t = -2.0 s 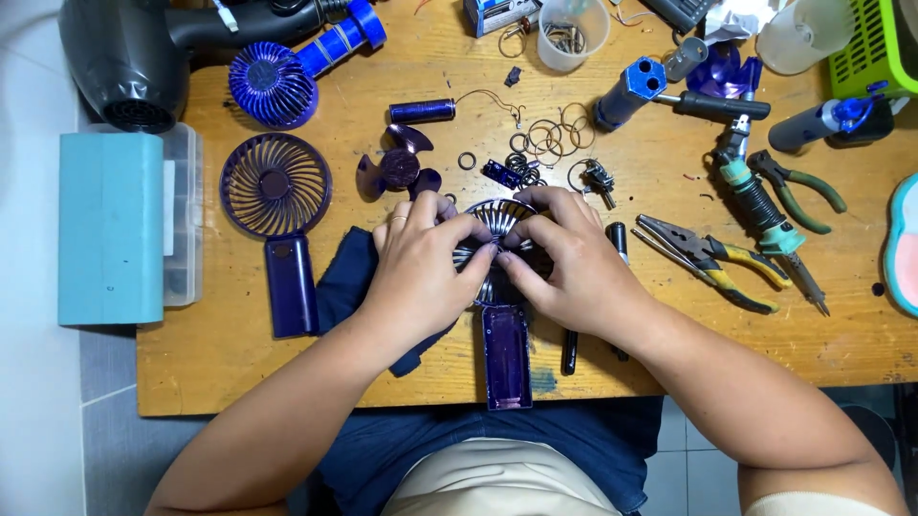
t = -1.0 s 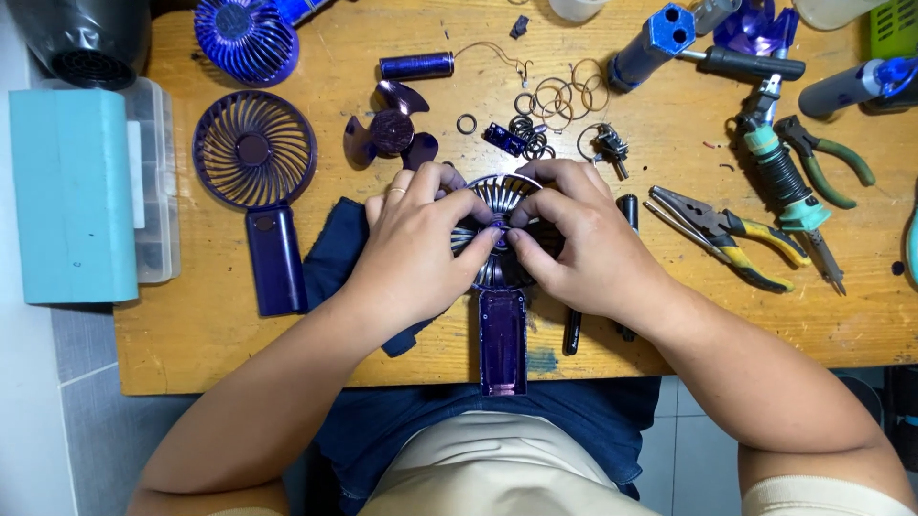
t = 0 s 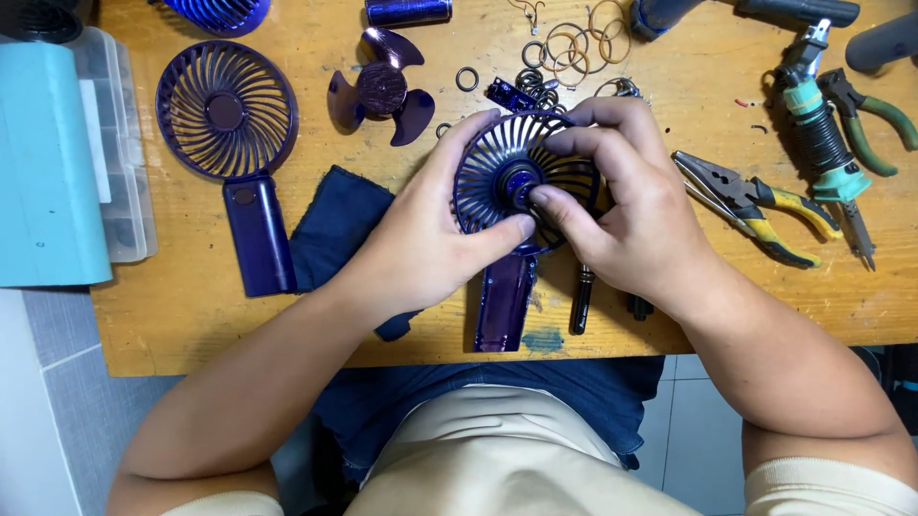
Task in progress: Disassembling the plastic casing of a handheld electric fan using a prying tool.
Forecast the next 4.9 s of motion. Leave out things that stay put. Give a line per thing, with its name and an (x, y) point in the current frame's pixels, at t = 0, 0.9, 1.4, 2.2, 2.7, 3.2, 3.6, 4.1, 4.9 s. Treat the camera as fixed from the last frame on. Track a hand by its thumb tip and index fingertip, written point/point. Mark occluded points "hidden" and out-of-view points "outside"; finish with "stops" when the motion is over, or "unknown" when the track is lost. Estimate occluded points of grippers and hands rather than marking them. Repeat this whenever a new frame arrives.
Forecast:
purple fan rear casing with motor hub: (519, 215) (514, 222) (518, 223) (516, 234) (514, 245) (514, 247) (516, 249) (517, 245) (512, 256)
left hand: (527, 218)/(493, 108) (513, 199)/(508, 116) (517, 206)/(509, 118) (522, 226)/(518, 131) (526, 240)/(529, 146) (517, 234)/(532, 148) (532, 243)/(536, 153) (522, 228)/(540, 148) (517, 223)/(535, 157)
right hand: (539, 190)/(558, 141) (546, 189)/(550, 173) (547, 189)/(560, 180) (549, 198)/(558, 194) (539, 200)/(548, 196) (547, 198)/(554, 197) (549, 206)/(556, 205) (555, 206)/(560, 205) (554, 223)/(546, 214)

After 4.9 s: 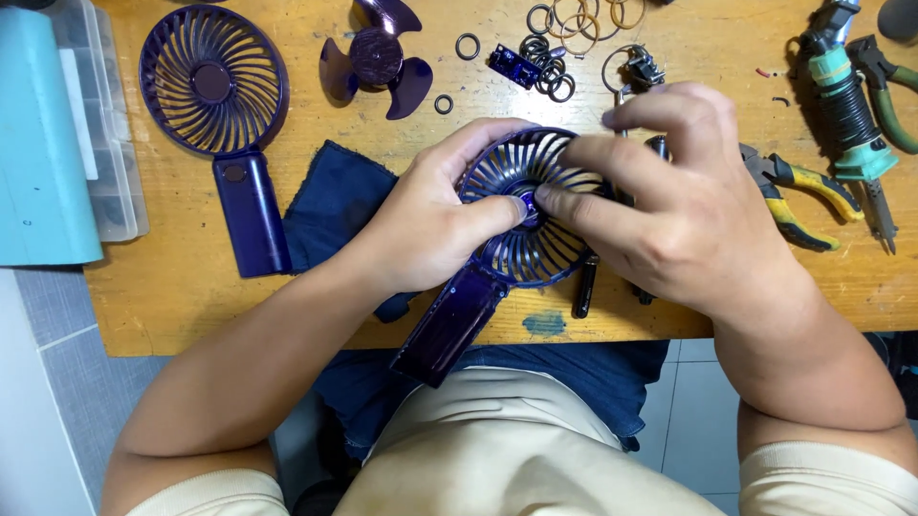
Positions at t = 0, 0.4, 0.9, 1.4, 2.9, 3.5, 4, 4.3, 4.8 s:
purple fan rear casing with motor hub: (514, 236) (509, 242) (513, 255) (507, 236) (511, 222) (506, 234) (507, 229) (509, 223) (514, 207)
left hand: (520, 202)/(540, 131) (520, 207)/(540, 140) (524, 222)/(555, 164) (516, 199)/(532, 130) (508, 191)/(509, 113) (508, 200)/(521, 129) (512, 192)/(519, 120) (513, 188)/(520, 115) (513, 180)/(514, 90)
right hand: (559, 202)/(550, 192) (566, 203)/(556, 206) (555, 237)/(563, 237) (556, 229)/(564, 225) (530, 203)/(533, 195) (533, 216)/(536, 208) (536, 218)/(536, 205) (542, 212)/(542, 202) (546, 189)/(556, 183)

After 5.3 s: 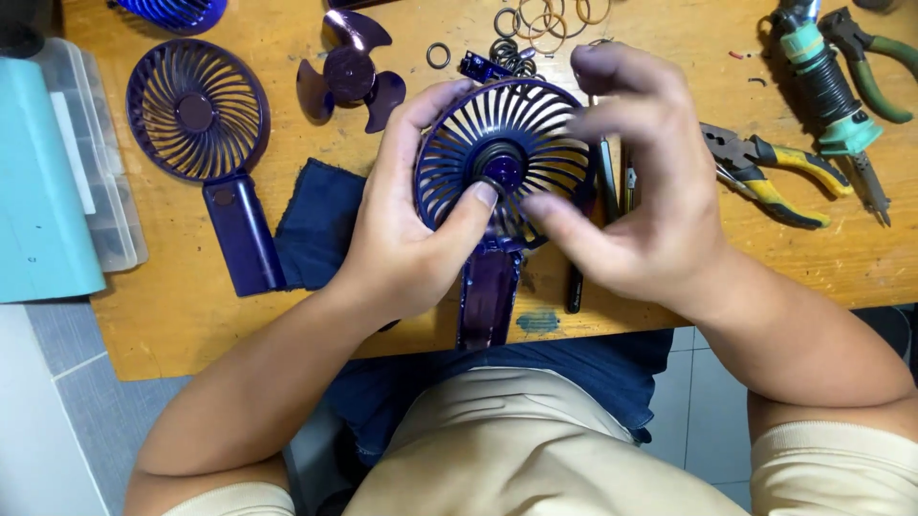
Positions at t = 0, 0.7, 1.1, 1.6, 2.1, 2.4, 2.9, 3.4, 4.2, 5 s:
purple fan rear casing with motor hub: (501, 193) (513, 192) (511, 195) (509, 192) (512, 194) (512, 198) (512, 204) (509, 205) (484, 236) (486, 226)
left hand: (482, 186)/(461, 86) (502, 185)/(476, 88) (509, 192)/(482, 92) (502, 180)/(478, 83) (503, 186)/(477, 87) (504, 184)/(478, 91) (508, 192)/(487, 100) (500, 180)/(491, 103) (495, 197)/(506, 128) (486, 178)/(494, 126)
right hand: (534, 196)/(579, 122) (527, 186)/(540, 180) (538, 170)/(549, 168) (536, 171)/(536, 155) (540, 167)/(545, 160) (545, 158)/(550, 157) (545, 154)/(549, 153) (534, 157)/(545, 142) (528, 231)/(521, 218) (510, 217)/(492, 192)

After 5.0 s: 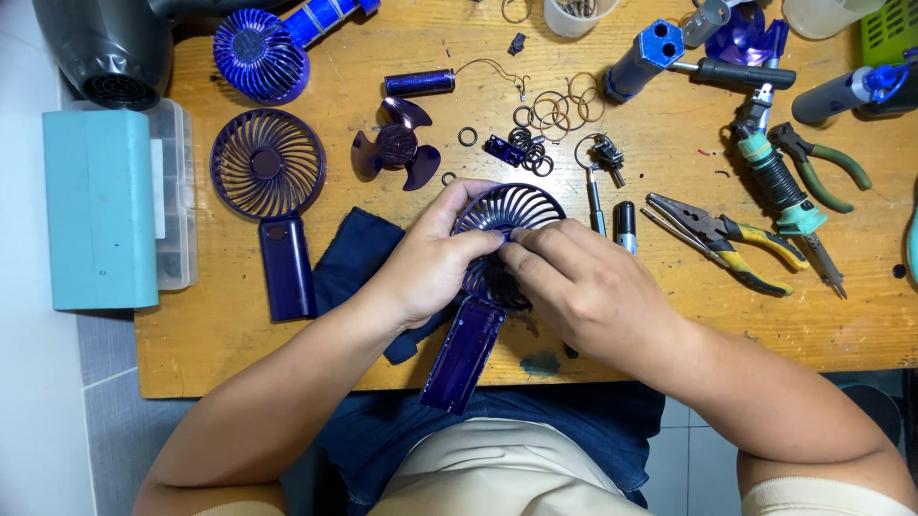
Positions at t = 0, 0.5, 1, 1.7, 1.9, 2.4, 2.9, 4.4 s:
purple fan rear casing with motor hub: (498, 275) (499, 272) (501, 260) (497, 268) (498, 272) (496, 274) (502, 269) (509, 254)
left hand: (499, 236)/(507, 195) (501, 235)/(506, 188) (502, 224)/(498, 175) (501, 238)/(505, 187) (502, 242)/(508, 191) (503, 247)/(513, 197) (506, 235)/(506, 187) (509, 238)/(509, 171)
right hand: (519, 267)/(505, 246) (516, 258)/(518, 249) (520, 245)/(540, 237) (543, 226)/(545, 231) (549, 227)/(552, 237) (548, 228)/(547, 233) (531, 241)/(550, 232) (528, 238)/(551, 224)

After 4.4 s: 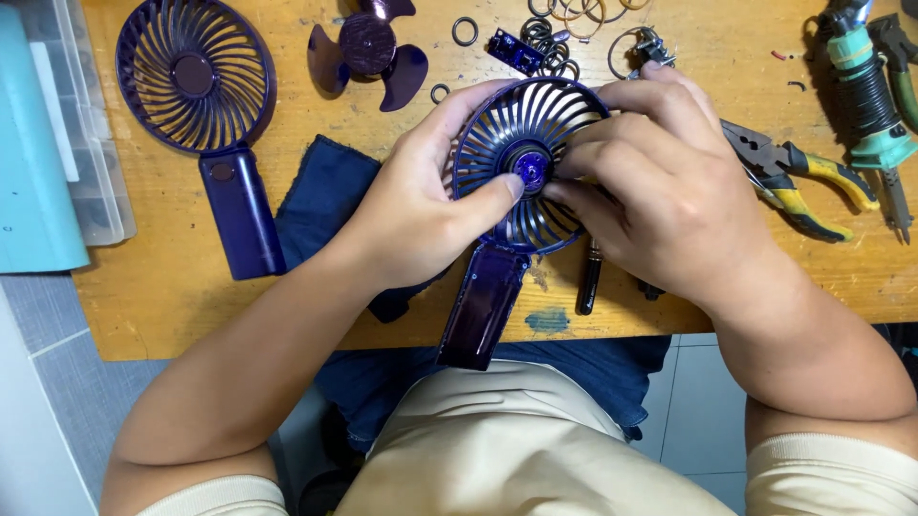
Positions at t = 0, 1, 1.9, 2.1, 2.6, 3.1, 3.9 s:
purple fan rear casing with motor hub: (519, 201) (537, 208) (518, 212) (523, 212) (529, 210) (526, 198) (509, 203)
left hand: (520, 179)/(522, 85) (518, 189)/(538, 99) (517, 204)/(518, 80) (544, 236)/(527, 79) (549, 253)/(525, 88) (518, 204)/(515, 67) (406, 230)/(405, 102)
right hand: (544, 178)/(574, 160) (574, 174)/(591, 112) (525, 219)/(533, 156) (539, 197)/(543, 147) (540, 201)/(544, 163) (655, 120)/(658, 70) (675, 54)/outside

